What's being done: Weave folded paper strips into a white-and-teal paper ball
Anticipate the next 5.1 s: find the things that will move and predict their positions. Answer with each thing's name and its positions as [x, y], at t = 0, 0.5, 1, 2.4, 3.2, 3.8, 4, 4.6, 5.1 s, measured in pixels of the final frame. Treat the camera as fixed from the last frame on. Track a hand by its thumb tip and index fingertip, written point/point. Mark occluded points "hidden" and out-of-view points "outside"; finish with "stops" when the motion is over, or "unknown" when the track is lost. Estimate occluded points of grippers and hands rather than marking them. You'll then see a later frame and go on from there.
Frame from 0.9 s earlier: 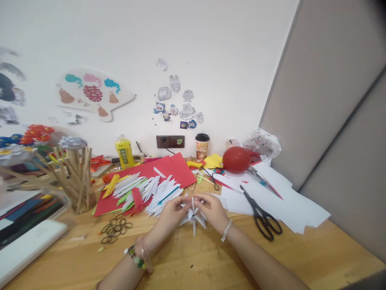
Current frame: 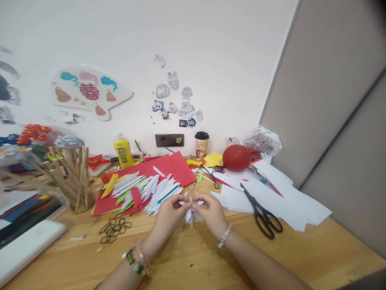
white-and-teal woven paper ball: [192, 213] [191, 212] [192, 213] [191, 232] [190, 224] [187, 229] [187, 227] stops
left hand: [193, 204]/[190, 204] [193, 205]/[189, 204] [194, 207]/[190, 207] [192, 222]/[188, 221] [187, 205]/[190, 215] [190, 208]/[189, 214] [189, 207]/[188, 213] stops
right hand: [194, 204]/[193, 202] [194, 206]/[196, 204] [194, 206]/[196, 203] [193, 222]/[192, 216] [192, 213]/[191, 216] [188, 218]/[187, 222] [189, 217]/[187, 221] [190, 215]/[190, 224] [190, 215]/[190, 220]

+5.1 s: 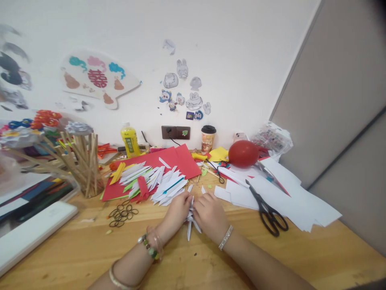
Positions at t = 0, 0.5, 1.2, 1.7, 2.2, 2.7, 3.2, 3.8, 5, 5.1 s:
white-and-teal woven paper ball: [191, 216] [190, 216] [189, 212] [186, 207] [197, 208] [197, 208] [197, 202] [199, 196] [196, 220] [195, 219]
left hand: [193, 197]/[192, 204] [192, 197]/[191, 204] [187, 194]/[188, 201] [183, 188]/[184, 196] [196, 194]/[192, 198] [196, 197]/[197, 196] [195, 195]/[195, 194] [194, 197]/[196, 199] [196, 209]/[191, 209] [195, 209]/[191, 209]
right hand: [194, 207]/[194, 212] [194, 206]/[193, 214] [194, 206]/[188, 209] [193, 205]/[189, 201] [197, 196]/[199, 195] [198, 199]/[197, 195] [200, 197]/[196, 194] [201, 195]/[199, 197] [198, 209]/[198, 207] [198, 211]/[198, 208]

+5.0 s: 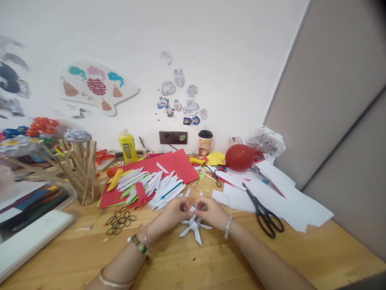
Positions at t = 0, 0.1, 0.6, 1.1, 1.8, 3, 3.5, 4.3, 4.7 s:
white-and-teal woven paper ball: [194, 225] [194, 224] [193, 223] [191, 219] [189, 220] [189, 217] [187, 212] [189, 217] [191, 205]
left hand: [194, 214]/[189, 214] [193, 213]/[189, 213] [193, 215]/[191, 212] [191, 203]/[194, 210] [195, 205]/[191, 209] [194, 199]/[190, 205] [191, 195]/[187, 200] [195, 199]/[191, 205] [190, 193]/[188, 195]
right hand: [196, 213]/[196, 211] [196, 215]/[196, 212] [196, 217]/[196, 210] [194, 210]/[193, 212] [193, 211]/[192, 212] [194, 212]/[188, 216] [198, 212]/[184, 206] [200, 214]/[187, 215] [203, 197]/[199, 189]

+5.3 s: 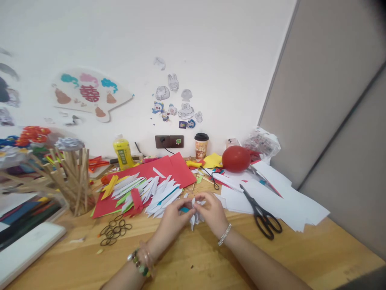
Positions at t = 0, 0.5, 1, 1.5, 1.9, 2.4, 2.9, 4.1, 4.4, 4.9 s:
white-and-teal woven paper ball: [194, 213] [192, 211] [191, 209] [191, 210] [192, 216] [191, 226] [191, 226] [191, 227] [191, 227] [189, 223]
left hand: [195, 209]/[197, 203] [192, 208]/[193, 205] [191, 208]/[192, 206] [190, 208]/[190, 211] [194, 210]/[191, 212] [194, 218]/[191, 215] [194, 216]/[187, 216] [187, 218]/[190, 217] [187, 220]/[189, 218] [193, 208]/[190, 215]
right hand: [197, 204]/[196, 199] [194, 204]/[195, 205] [194, 203]/[194, 204] [193, 203]/[194, 204] [192, 206]/[197, 210] [192, 217]/[196, 214] [192, 216]/[197, 216] [193, 218]/[193, 219] [192, 219]/[192, 221] [190, 214]/[187, 215]

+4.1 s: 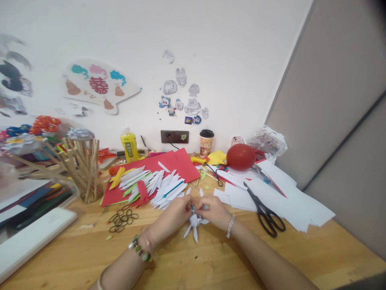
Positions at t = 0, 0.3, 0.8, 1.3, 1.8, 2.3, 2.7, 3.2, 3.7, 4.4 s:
white-and-teal woven paper ball: [194, 220] [194, 221] [193, 216] [192, 212] [191, 214] [192, 211] [199, 208] [202, 201] [201, 195] [201, 197]
left hand: [190, 212]/[194, 210] [191, 213]/[193, 211] [198, 202]/[194, 208] [194, 199]/[189, 205] [192, 198]/[188, 205] [194, 195]/[189, 202] [196, 198]/[197, 198] [198, 200]/[201, 194] [197, 204]/[201, 200] [196, 204]/[200, 202]
right hand: [196, 211]/[197, 213] [195, 212]/[196, 214] [194, 207]/[191, 209] [200, 201]/[197, 205] [195, 209]/[189, 211] [199, 208]/[190, 206] [201, 197]/[200, 191] [203, 196]/[201, 193] [205, 197]/[202, 197] [205, 199]/[201, 198]

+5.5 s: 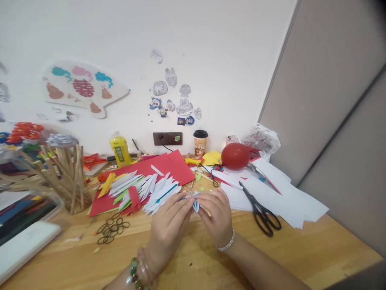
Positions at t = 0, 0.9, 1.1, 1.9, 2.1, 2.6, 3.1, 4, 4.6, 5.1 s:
white-and-teal woven paper ball: [195, 201] [193, 198] [193, 197] [191, 198] [192, 201] [188, 225] [190, 231] [192, 228] [191, 224] [191, 224]
left hand: [188, 211]/[195, 203] [187, 211]/[194, 203] [187, 213]/[194, 205] [185, 212]/[192, 208] [187, 211]/[194, 207] [192, 219]/[187, 217] [194, 220]/[191, 218] [193, 217]/[189, 217] [188, 210]/[191, 206] [194, 202]/[192, 212]
right hand: [200, 205]/[195, 203] [199, 204]/[194, 204] [199, 203]/[195, 204] [198, 205]/[194, 206] [197, 207]/[193, 208] [189, 216]/[193, 216] [190, 217]/[194, 216] [191, 219]/[196, 214] [193, 213]/[191, 212] [193, 212]/[190, 218]

